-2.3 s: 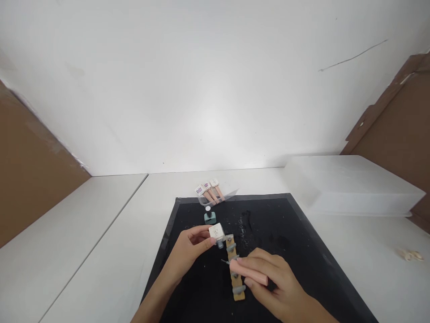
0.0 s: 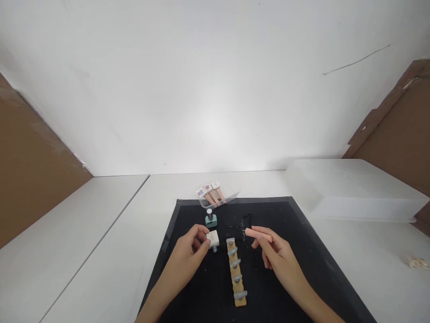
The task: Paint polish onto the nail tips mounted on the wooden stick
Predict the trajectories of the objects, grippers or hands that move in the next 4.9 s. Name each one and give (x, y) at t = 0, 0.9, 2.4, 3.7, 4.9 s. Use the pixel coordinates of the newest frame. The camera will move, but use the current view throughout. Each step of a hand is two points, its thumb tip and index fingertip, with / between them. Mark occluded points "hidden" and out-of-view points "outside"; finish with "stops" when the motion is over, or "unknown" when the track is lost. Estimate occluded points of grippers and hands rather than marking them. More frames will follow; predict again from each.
pink-handled polish brush: (257, 235) (259, 241) (288, 243) (285, 252) (283, 243)
wooden stick with nail tips: (236, 272) (236, 272) (252, 276) (257, 278) (258, 284)
left hand: (209, 237)/(211, 237) (231, 257)/(228, 242) (252, 269)/(259, 260) (260, 274)/(264, 267) (260, 285)/(261, 270)
right hand: (258, 232)/(248, 229) (252, 247)/(249, 244) (301, 244)/(277, 243) (290, 247)/(278, 252) (287, 233)/(278, 240)

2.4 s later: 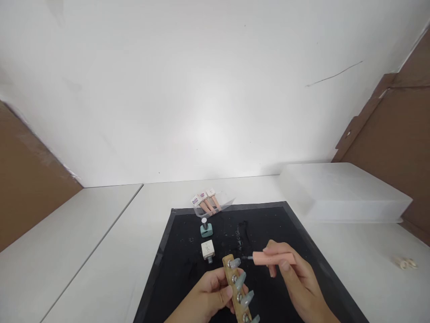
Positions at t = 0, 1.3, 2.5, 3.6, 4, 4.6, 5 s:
pink-handled polish brush: (270, 258) (268, 267) (269, 256) stops
wooden stick with nail tips: (238, 293) (244, 294) (245, 300) stops
left hand: (237, 286)/(246, 275) (246, 291)/(252, 282) (245, 302)/(249, 285) (247, 307)/(249, 290) (247, 307)/(248, 293) (246, 309)/(248, 293) (244, 305)/(249, 288)
right hand: (281, 259)/(260, 258) (272, 262)/(262, 267) (272, 246)/(265, 253) (269, 244)/(262, 254) (267, 245)/(260, 256) (269, 243)/(262, 254) (269, 245)/(262, 258)

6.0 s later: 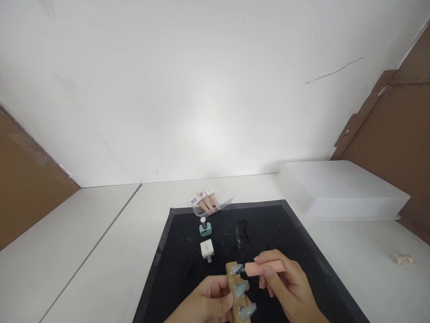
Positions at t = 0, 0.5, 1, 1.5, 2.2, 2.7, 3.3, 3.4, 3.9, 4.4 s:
pink-handled polish brush: (261, 267) (264, 267) (266, 263) (271, 264) (277, 290) (268, 296) (274, 291) (278, 280) (282, 276) (283, 275)
wooden stick with nail tips: (239, 302) (239, 303) (238, 305) (239, 303) (240, 279) (238, 276) (236, 274) (236, 273) (235, 268) (237, 279)
left hand: (238, 296)/(249, 284) (238, 300)/(247, 289) (237, 298)/(246, 290) (235, 305)/(242, 284) (238, 295)/(235, 276) (238, 288)/(234, 275) (237, 287)/(232, 273) (238, 286)/(232, 271) (230, 277)/(227, 262) (227, 273)/(230, 257)
right hand: (264, 266)/(254, 274) (268, 265)/(257, 270) (267, 258)/(257, 263) (266, 264)/(264, 273) (276, 290)/(267, 299) (262, 294)/(251, 291) (269, 286)/(260, 286) (271, 273)/(263, 274) (275, 269)/(268, 268) (275, 269)/(268, 268)

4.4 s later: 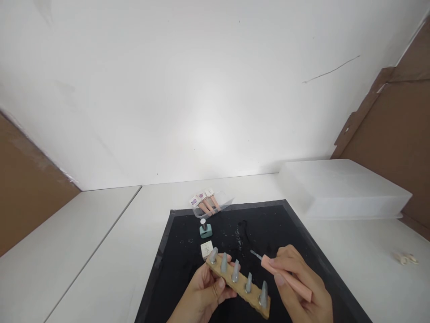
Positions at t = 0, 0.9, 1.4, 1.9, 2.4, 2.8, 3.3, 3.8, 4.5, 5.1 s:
pink-handled polish brush: (284, 276) (263, 311) (254, 321) (261, 318) (272, 272) (267, 288) (259, 297) (259, 299) (265, 302) (279, 298)
wooden stick with nail tips: (236, 282) (223, 288) (223, 292) (223, 289) (216, 277) (219, 289) (221, 291) (223, 292) (231, 297) (235, 300)
left hand: (226, 275)/(229, 258) (227, 264)/(234, 271) (227, 265)/(234, 272) (226, 264)/(235, 269) (220, 252)/(229, 260) (220, 265)/(230, 275) (225, 270)/(235, 272) (227, 271)/(237, 274) (233, 275)/(242, 268) (236, 277)/(247, 271)
right hand: (276, 270)/(268, 270) (260, 319)/(252, 314) outside (258, 314)/outside (273, 266)/(267, 273) (258, 274)/(264, 290) (255, 307)/(238, 294) (244, 288)/(246, 305) (247, 286)/(256, 311) (261, 280)/(269, 310)

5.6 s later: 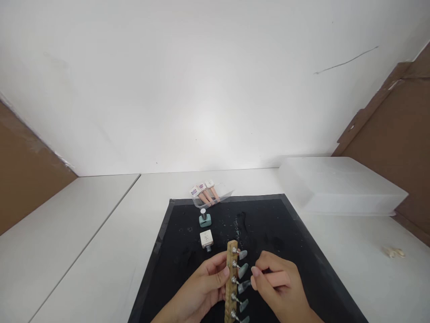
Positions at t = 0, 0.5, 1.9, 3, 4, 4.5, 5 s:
pink-handled polish brush: (268, 280) (268, 272) (262, 273) (260, 275) (264, 269) (267, 271) (262, 275)
wooden stick with nail tips: (232, 283) (230, 278) (229, 276) (227, 274) stops
left hand: (235, 266)/(243, 253) (231, 268)/(238, 251) (228, 259)/(237, 255) (225, 257)/(233, 255) (224, 259)/(232, 251) (221, 259)/(231, 249) (224, 257)/(231, 254)
right hand: (253, 265)/(259, 291) (252, 259)/(261, 288) (245, 272)/(242, 274) (243, 270)/(238, 272) (249, 259)/(248, 276) (252, 257)/(253, 281) (246, 267)/(242, 275)

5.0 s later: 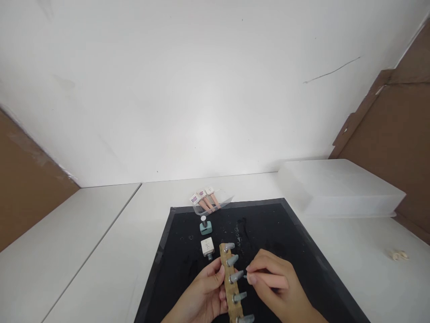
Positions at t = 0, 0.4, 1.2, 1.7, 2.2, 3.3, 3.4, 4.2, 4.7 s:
pink-handled polish brush: (266, 280) (270, 272) (275, 278) (275, 278) (276, 280) (272, 279) (271, 282) (265, 288) (272, 285)
wooden stick with nail tips: (231, 282) (228, 284) (222, 281) (225, 283) (226, 283) (223, 299) (223, 301) (224, 302) (221, 301)
left hand: (229, 265)/(236, 262) (226, 267)/(233, 263) (217, 260)/(227, 258) (221, 261)/(227, 259) (219, 267)/(220, 268) (224, 261)/(233, 278) (223, 261)/(233, 275) (223, 265)/(239, 282) (222, 264)/(237, 283)
right hand: (251, 273)/(247, 281) (256, 260)/(259, 284) (258, 265)/(263, 302) (258, 265)/(261, 302) (259, 267)/(261, 302) (256, 268)/(251, 276) (256, 270)/(251, 273) (255, 286)/(248, 290) (260, 283)/(258, 292)

